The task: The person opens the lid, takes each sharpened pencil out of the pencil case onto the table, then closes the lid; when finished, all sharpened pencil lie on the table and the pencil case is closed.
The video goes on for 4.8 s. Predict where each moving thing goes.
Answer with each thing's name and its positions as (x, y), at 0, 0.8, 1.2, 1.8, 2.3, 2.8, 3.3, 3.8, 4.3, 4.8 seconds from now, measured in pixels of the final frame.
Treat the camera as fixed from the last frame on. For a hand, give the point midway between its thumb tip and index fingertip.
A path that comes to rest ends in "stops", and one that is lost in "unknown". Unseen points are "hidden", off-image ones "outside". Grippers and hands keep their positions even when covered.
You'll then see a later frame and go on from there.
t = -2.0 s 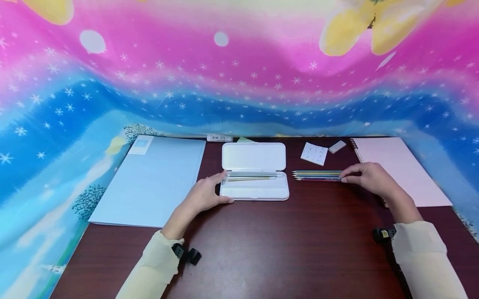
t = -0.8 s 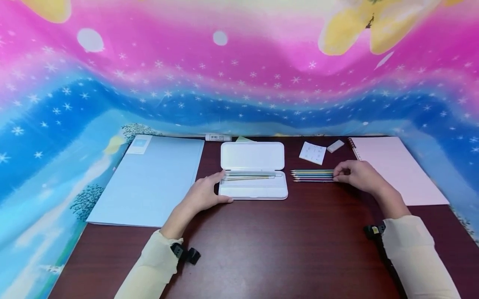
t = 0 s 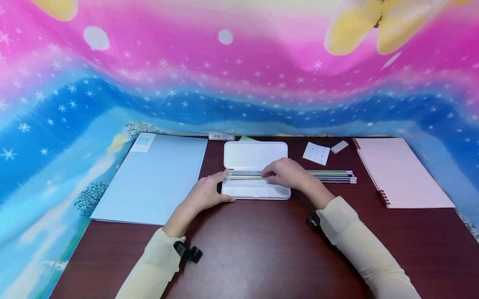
yellow pencil: (253, 179) (259, 176) (285, 169) (315, 169) (325, 177) (326, 181) (327, 183) stops
right hand: (260, 178) (269, 175) (292, 169) (322, 168) (336, 176) (337, 180) (337, 182) (327, 175) (286, 177) (264, 180)

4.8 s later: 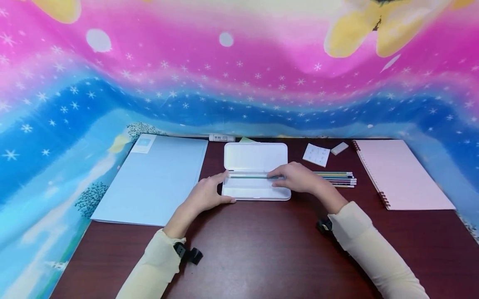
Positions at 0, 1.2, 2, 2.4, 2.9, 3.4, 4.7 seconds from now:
light green pencil: (254, 176) (257, 183) (286, 176) (315, 179) (325, 186) (327, 188) (331, 188)
right hand: (265, 181) (267, 185) (301, 175) (323, 178) (337, 185) (339, 186) (277, 142)

